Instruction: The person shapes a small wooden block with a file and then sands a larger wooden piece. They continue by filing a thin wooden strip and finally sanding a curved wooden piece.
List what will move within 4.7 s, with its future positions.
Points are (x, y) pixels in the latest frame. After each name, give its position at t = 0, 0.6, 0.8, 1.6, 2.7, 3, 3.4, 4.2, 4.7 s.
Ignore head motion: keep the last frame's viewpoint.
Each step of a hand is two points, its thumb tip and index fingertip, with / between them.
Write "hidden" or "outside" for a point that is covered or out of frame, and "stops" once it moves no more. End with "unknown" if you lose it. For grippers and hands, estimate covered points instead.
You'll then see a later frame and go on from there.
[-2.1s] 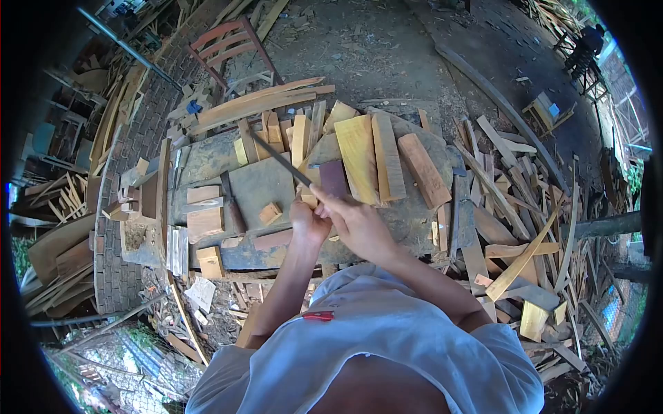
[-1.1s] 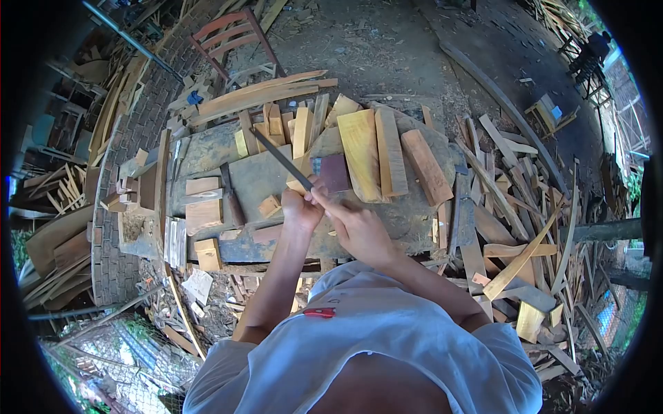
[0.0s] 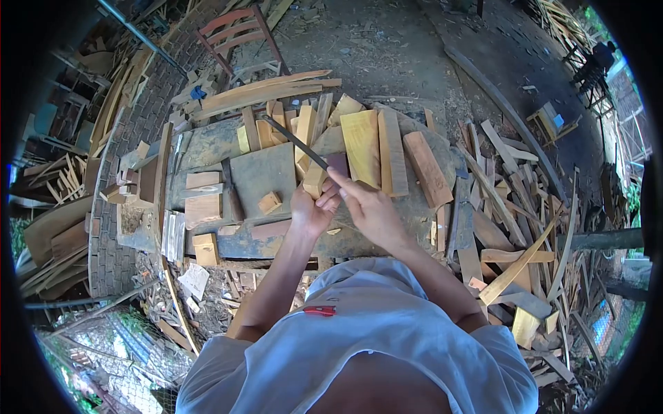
long metal file: (298, 144) (326, 132) (305, 138) (309, 153) (302, 141) (313, 133) (297, 150) (293, 133) (280, 159)
left hand: (313, 175)/(322, 176) (319, 176)/(330, 176) (318, 175)/(327, 174) (311, 176)/(321, 176) (306, 169)/(328, 168) (308, 174)/(329, 168) (296, 171)/(317, 162) (316, 174)/(336, 180) (303, 172)/(319, 176)
right hand: (347, 197)/(334, 172) (357, 183)/(348, 160) (345, 197)/(334, 171) (341, 197)/(327, 171) (346, 193)/(337, 165) (349, 193)/(339, 164) (344, 207)/(333, 180) (344, 183)/(332, 158) (338, 213)/(323, 187)

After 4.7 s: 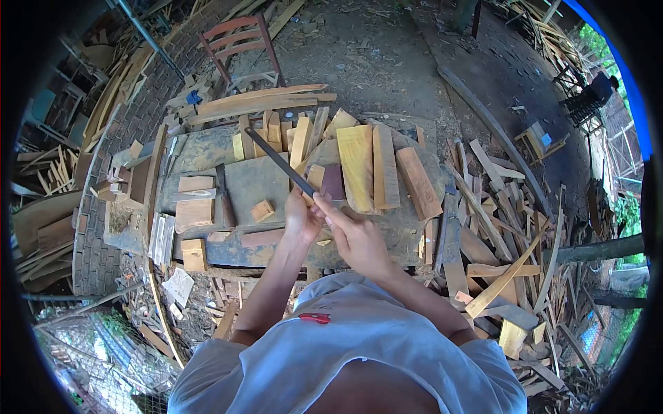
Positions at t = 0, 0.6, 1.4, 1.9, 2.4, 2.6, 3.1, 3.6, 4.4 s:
small wooden block: (314, 181) (316, 183) (326, 189) (331, 186) (323, 185) (323, 186) (321, 182) (338, 191) (334, 186)
long metal file: (283, 165) (296, 145) (326, 126) (319, 137) (311, 152) (306, 146) (307, 151) (325, 147) (324, 140)
left hand: (302, 180)/(317, 184) (307, 172)/(319, 177) (318, 174)/(326, 171) (319, 172)/(335, 169) (303, 173)/(326, 173) (304, 173)/(326, 177) (298, 171)/(325, 174) (319, 176)/(346, 183) (316, 176)/(331, 175)
right hand: (336, 219)/(324, 194) (339, 204)/(329, 179) (368, 185)/(358, 161) (354, 196)/(350, 168) (351, 211)/(342, 181) (348, 204)/(339, 173) (349, 207)/(340, 179) (358, 201)/(351, 172) (360, 195)/(351, 165)

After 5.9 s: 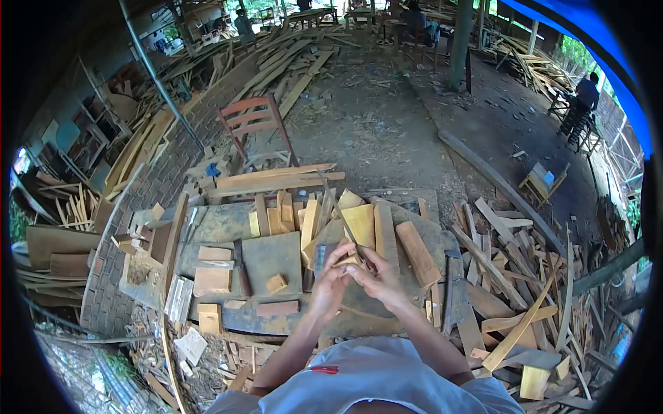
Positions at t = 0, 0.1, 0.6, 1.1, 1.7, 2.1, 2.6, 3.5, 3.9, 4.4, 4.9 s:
small wooden block: (348, 260) (348, 267) (335, 272) (354, 269) (341, 265) (342, 270) (328, 260) (331, 265) (320, 261) (319, 266) (330, 265)
long metal file: (343, 219) (345, 225) (361, 257) (368, 264) (329, 238) (330, 230) (307, 246) (326, 221) (301, 238) (301, 238) (327, 223)
left hand: (344, 266)/(350, 246) (334, 261)/(340, 240) (330, 259)/(337, 257) (335, 256)/(351, 254) (334, 257)/(338, 248) (331, 258)/(337, 257) (313, 256)/(323, 255) (317, 258)/(329, 259) (313, 258)/(322, 259) (311, 262)/(319, 264) (322, 262)/(336, 263)
right hand: (349, 268)/(353, 248) (348, 272)/(353, 248) (350, 274)/(362, 243) (362, 274)/(364, 241) (364, 276)/(357, 256) (357, 275)/(351, 253) (348, 294)/(337, 274) (354, 259)/(347, 243) (343, 282)/(331, 262) (340, 283)/(330, 262) (352, 257)/(350, 237)

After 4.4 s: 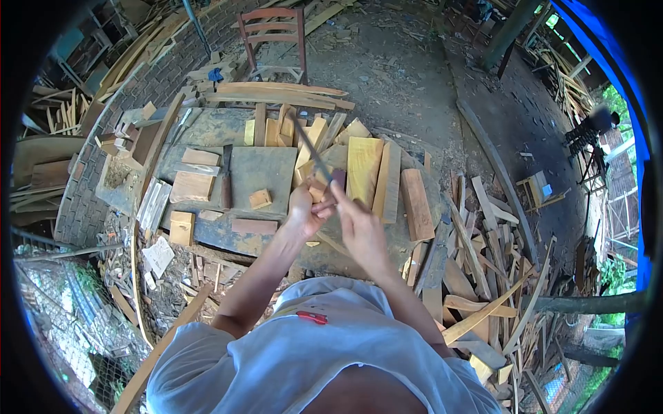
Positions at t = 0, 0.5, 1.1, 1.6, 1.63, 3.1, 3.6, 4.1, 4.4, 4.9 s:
small wooden block: (319, 187) (334, 189) (340, 188) (332, 185) (333, 183) (313, 177) (326, 178) (347, 190) (357, 190) (336, 194)
long metal file: (312, 150) (344, 142) (355, 141) (319, 143) (322, 140) (308, 146) (324, 139) (346, 148) (371, 142) (368, 159)
left hand: (311, 182)/(320, 185) (326, 184)/(341, 188) (322, 168)/(348, 172) (328, 170)/(336, 173) (329, 172)/(336, 173) (295, 167)/(313, 165) (299, 168)/(321, 164) (322, 164)/(357, 171) (340, 167)/(364, 174) (329, 171)/(345, 188)
right hand: (342, 212)/(337, 186) (361, 186)/(363, 164) (350, 200)/(367, 168) (351, 205)/(346, 182) (352, 202)/(349, 178) (339, 207)/(333, 179) (350, 194)/(348, 168) (347, 204)/(361, 158) (358, 186)/(372, 167) (365, 193)/(374, 172)

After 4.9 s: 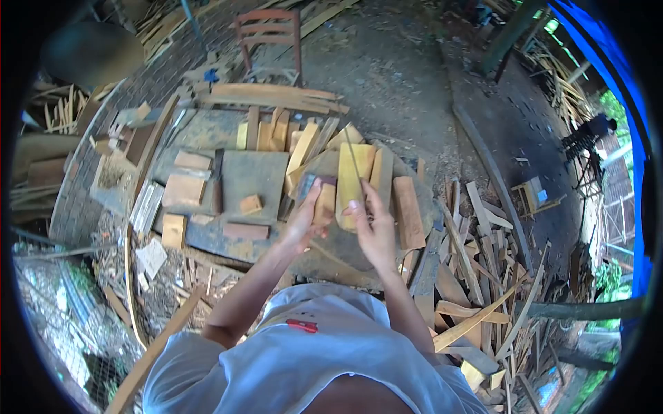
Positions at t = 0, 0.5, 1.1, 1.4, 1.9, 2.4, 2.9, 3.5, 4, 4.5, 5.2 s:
small wooden block: (324, 204) (334, 203) (328, 203) (323, 203) (308, 196) (301, 188) (307, 195) (304, 192) (303, 196) (297, 189) (302, 196)
long metal file: (356, 169) (355, 162) (328, 149) (324, 150) (306, 166) (300, 166) (311, 158) (308, 161) (305, 161) (291, 168) (298, 159)
left hand: (316, 180)/(334, 197) (328, 190)/(339, 186) (315, 185)/(342, 197) (311, 186)/(332, 187) (296, 188)/(316, 186) (282, 178)/(307, 177) (299, 182)/(320, 189) (294, 180)/(314, 186) (292, 182)/(310, 187) (286, 184)/(298, 182) (290, 182)/(306, 185)
right hand: (353, 204)/(363, 182) (345, 202)/(358, 181) (350, 206)/(348, 183) (348, 212)/(345, 185) (334, 219)/(329, 196) (328, 219)/(322, 195) (332, 214)/(330, 190) (328, 218)/(326, 191) (328, 221)/(325, 196) (323, 229)/(320, 199) (324, 219)/(320, 190)

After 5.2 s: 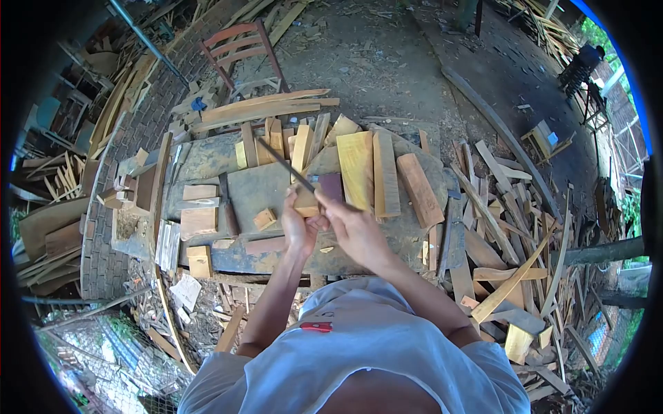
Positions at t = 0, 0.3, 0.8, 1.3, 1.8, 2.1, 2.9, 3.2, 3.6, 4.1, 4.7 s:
small wooden block: (306, 201) (307, 201) (298, 198) (313, 200) (303, 200) (302, 198) (336, 198) (348, 198) stops
long metal file: (289, 168) (291, 162) (286, 176) (307, 147) (291, 178) (285, 179) (420, 181) (412, 174) (405, 164) (407, 165) (411, 173)
left hand: (290, 191)/(307, 189) (292, 191)/(306, 185) (286, 192)/(298, 187) (300, 193)/(315, 186) (291, 194)/(301, 189) (285, 195)/(297, 190) (346, 194)/(333, 187) (355, 197)/(346, 185) stops
right hand: (330, 220)/(318, 193) (334, 217)/(323, 190) (330, 229)/(318, 204) (350, 198)/(342, 176) (335, 230)/(322, 206) (332, 229)/(323, 202) (417, 190)/(421, 173) (416, 191)/(418, 172) stops

